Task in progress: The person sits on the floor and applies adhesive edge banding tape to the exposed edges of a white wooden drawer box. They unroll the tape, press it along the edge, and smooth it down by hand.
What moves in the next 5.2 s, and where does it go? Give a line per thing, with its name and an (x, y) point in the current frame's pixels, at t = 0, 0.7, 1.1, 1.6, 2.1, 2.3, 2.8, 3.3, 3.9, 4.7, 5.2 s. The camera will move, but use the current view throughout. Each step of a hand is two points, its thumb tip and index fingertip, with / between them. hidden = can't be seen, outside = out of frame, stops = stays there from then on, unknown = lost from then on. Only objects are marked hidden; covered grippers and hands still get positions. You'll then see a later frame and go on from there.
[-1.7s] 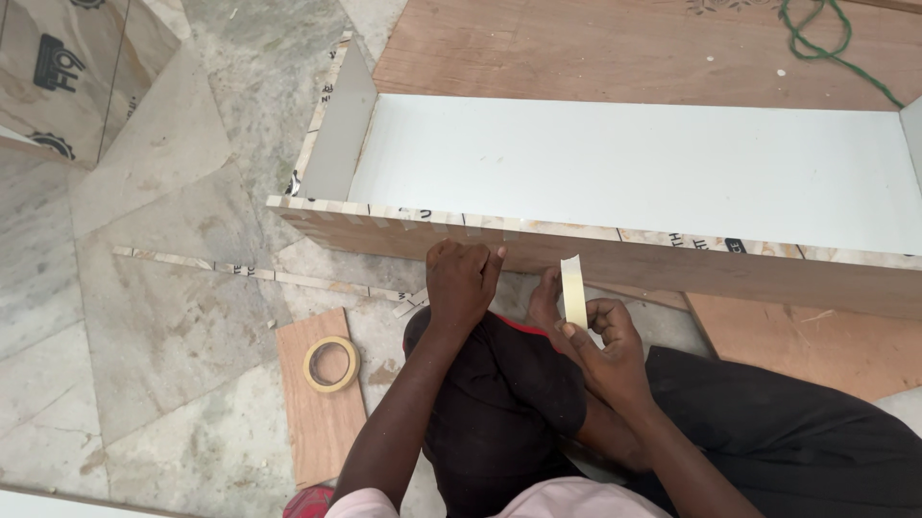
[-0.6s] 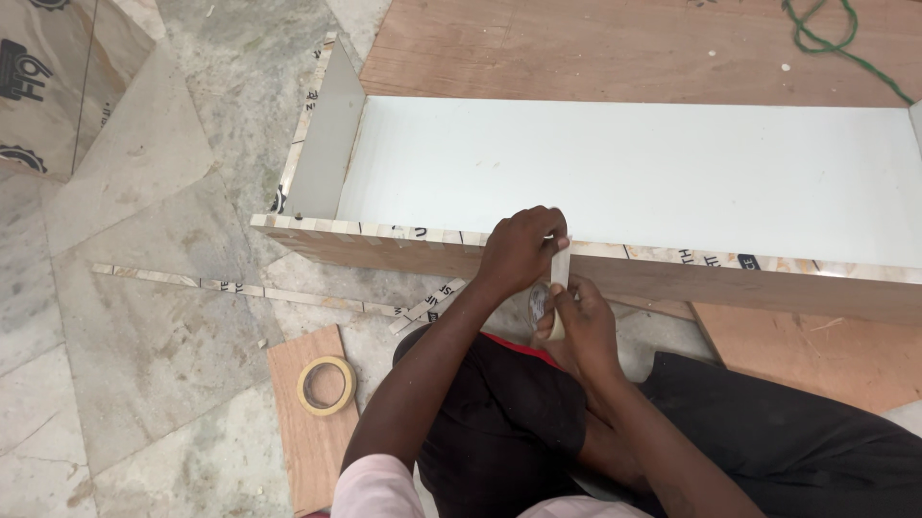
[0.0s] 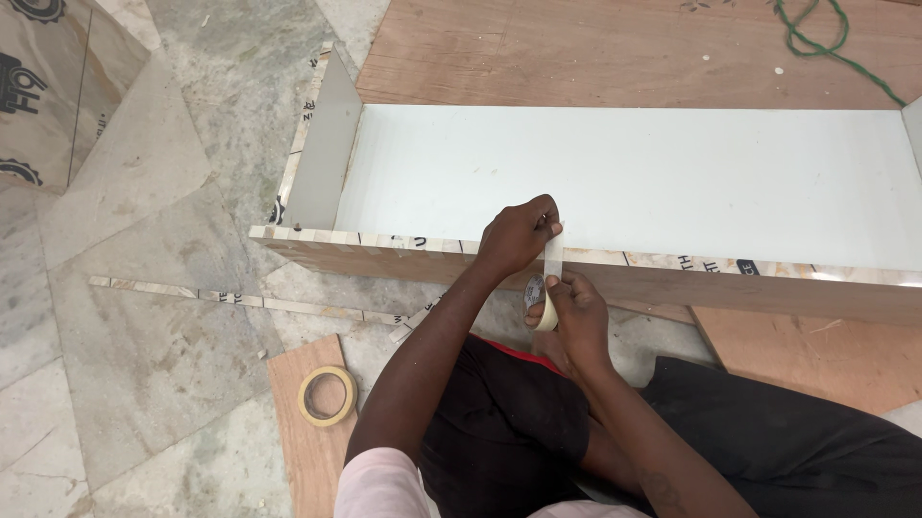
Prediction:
masking tape roll: (542, 304) (540, 307) (542, 304) (540, 296) (541, 294) (541, 344) (548, 330) (550, 338) (551, 332) stops
left hand: (559, 227)/(550, 227) (561, 228)/(550, 228) (562, 230)/(553, 230) (563, 234)/(555, 237) (560, 237)/(553, 239) (546, 248)/(557, 231) (543, 259)/(539, 196) (545, 260)/(540, 200) (500, 254)/(491, 217) (460, 257)/(453, 237) (418, 254)/(396, 215)
right hand: (551, 278)/(544, 278) (552, 275)/(544, 281) (554, 279)/(545, 289) (553, 315)/(553, 318) (548, 323)/(546, 317) (549, 334)/(548, 331) (554, 319)/(555, 309) (558, 326)/(560, 318) (563, 317)/(568, 309) stops

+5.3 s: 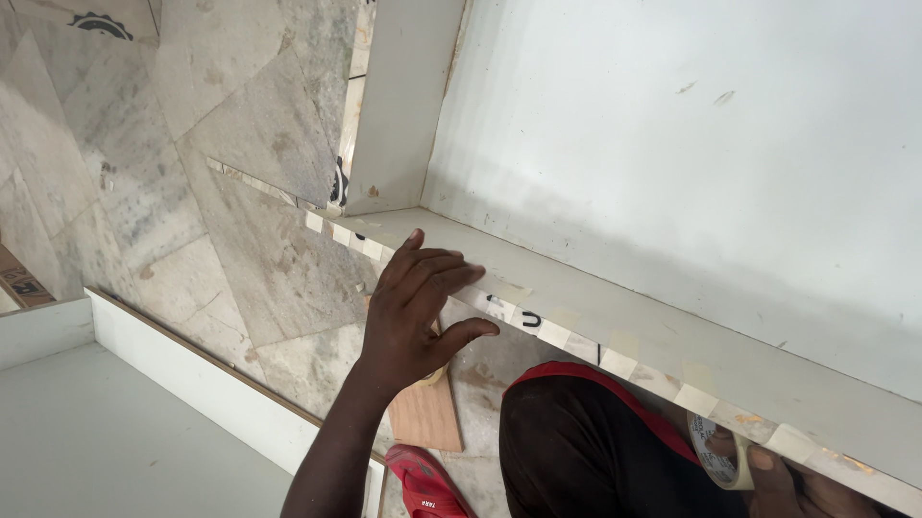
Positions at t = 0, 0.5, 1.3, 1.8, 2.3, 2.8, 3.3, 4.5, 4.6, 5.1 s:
masking tape roll: (720, 452) (707, 462) (729, 480) (719, 480) (709, 469) (713, 470) (697, 491) (787, 514) outside outside
left hand: (501, 332)/(479, 273) (591, 431)/(596, 329) (821, 443)/(781, 415) (817, 438)/(774, 413) (804, 429)/(748, 416) (790, 408)/(742, 383) (786, 483)/(800, 437) (807, 498)/(842, 465) outside/(906, 506) outside
right hand: (757, 435)/(755, 413) (737, 459)/(736, 445) (735, 455)/(729, 448) (742, 450)/(737, 435) (746, 444)/(748, 428) (742, 442)/(748, 428) (731, 455)/(730, 432) (787, 510)/(806, 487) outside outside

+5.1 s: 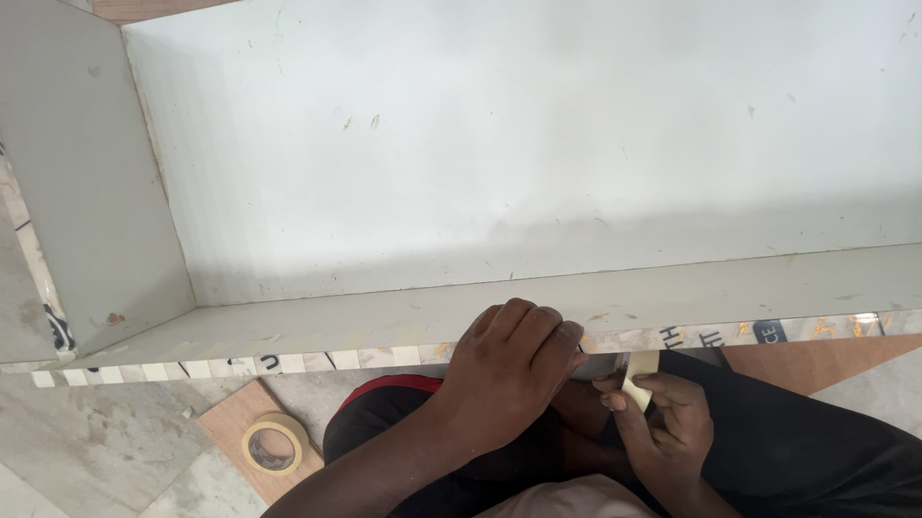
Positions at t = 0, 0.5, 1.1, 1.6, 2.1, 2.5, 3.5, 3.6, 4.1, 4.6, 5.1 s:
masking tape roll: (635, 381) (603, 401) (591, 428) (560, 393) (537, 394) (530, 387) (528, 383) (528, 386) (534, 401) (532, 377) (519, 368)
left hand: (582, 363)/(573, 333) (584, 361)/(573, 329) (592, 428)/(585, 422) (580, 338)/(566, 330) (564, 327)/(544, 324) (549, 319)/(529, 317) (551, 314)/(534, 318) (553, 316)/(531, 322) (554, 357)/(542, 328) (542, 356)/(530, 333) (537, 346)/(524, 334)
right hand: (614, 395)/(639, 377) (611, 427)/(618, 385) (593, 448)/(633, 385) (572, 384)/(570, 348) (552, 380)/(544, 358) (546, 361)/(536, 356) (548, 355)/(539, 348) (547, 355)/(540, 351) (543, 364)/(541, 365) (543, 348)/(537, 340) (541, 327)/(532, 333)

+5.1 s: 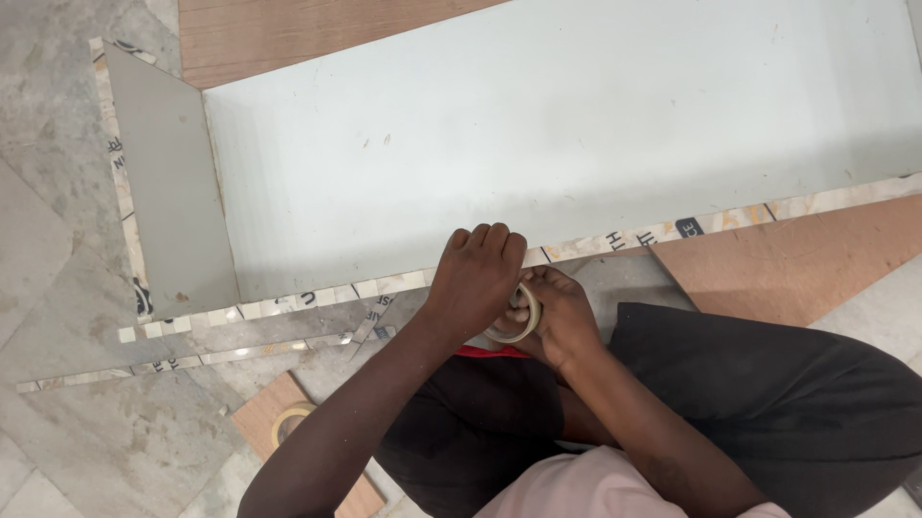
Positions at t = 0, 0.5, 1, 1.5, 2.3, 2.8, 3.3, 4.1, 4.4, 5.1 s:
masking tape roll: (513, 312) (586, 316) (694, 283) (692, 298) (609, 327) (568, 345) (571, 335) (572, 330) (566, 306) (561, 304)
left hand: (521, 275)/(508, 260) (500, 264)/(509, 254) (571, 274)/(565, 243) (580, 270)/(571, 244) (610, 341)/(599, 309) (553, 237)/(541, 238) (572, 212)/(553, 211) (572, 211)/(555, 211) (570, 208)/(550, 213) (564, 243)/(546, 247)
right hand: (528, 275)/(520, 280) (589, 284)/(588, 277) (670, 298)/(714, 270) (684, 295)/(733, 278) (609, 366)/(621, 314) (571, 339)/(570, 310) (579, 306)/(567, 320) (578, 305)/(565, 321) (571, 281)/(558, 294) (565, 273)/(552, 277)

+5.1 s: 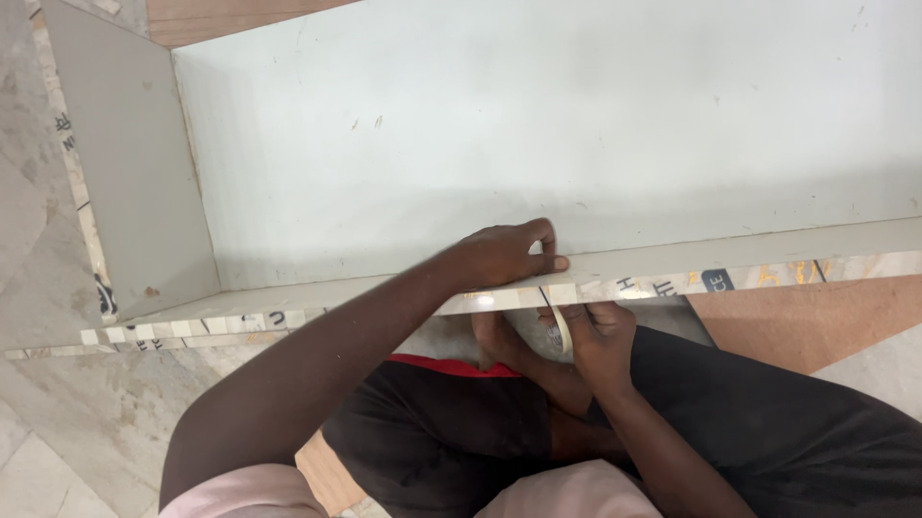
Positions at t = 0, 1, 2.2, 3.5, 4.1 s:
masking tape roll: (555, 328) hidden (868, 385) (812, 398) (850, 438)
left hand: (564, 262)/(545, 261) (551, 316)/(556, 291) (629, 305)/(662, 269) outside/(897, 211) (632, 238)/(609, 214)
right hand: (562, 296)/(548, 295) (583, 353)/(577, 339) (862, 371)/(901, 356) (820, 392)/(819, 358) (845, 442)/(882, 393)

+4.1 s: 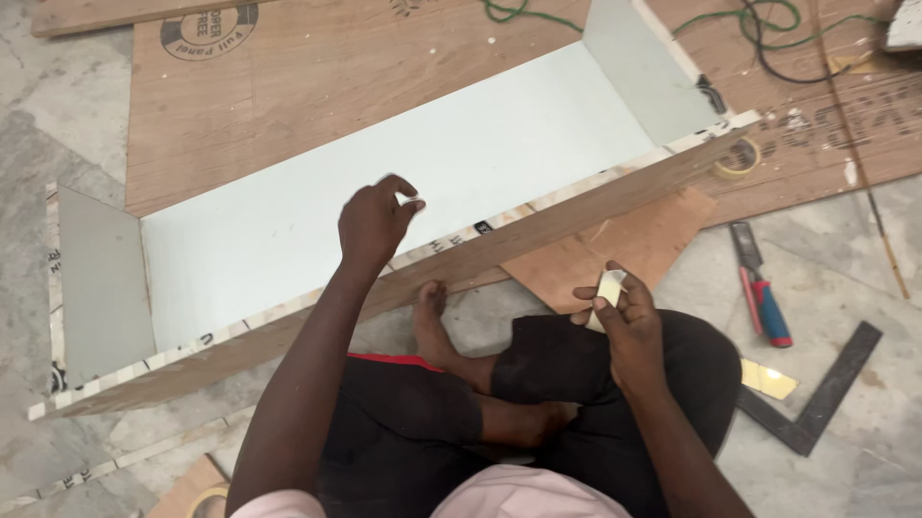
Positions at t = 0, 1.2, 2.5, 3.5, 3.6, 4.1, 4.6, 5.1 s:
masking tape roll: (605, 299) hidden (547, 245) (449, 299) (440, 292) (439, 288) (438, 288) (444, 306)
left hand: (421, 208)/(408, 201) (517, 198)/(508, 209) (438, 221)/(435, 232) (430, 279)/(422, 271) (422, 241)/(413, 241) (426, 225)/(417, 230) (423, 223)/(416, 228) (440, 251)/(432, 258)
right hand: (598, 299)/(607, 266) (553, 285)/(562, 277) (549, 222)/(564, 221) (461, 320)/(483, 282) (457, 305)/(468, 290) (454, 289)/(455, 286) (454, 287)/(453, 288) (450, 280)/(455, 284)

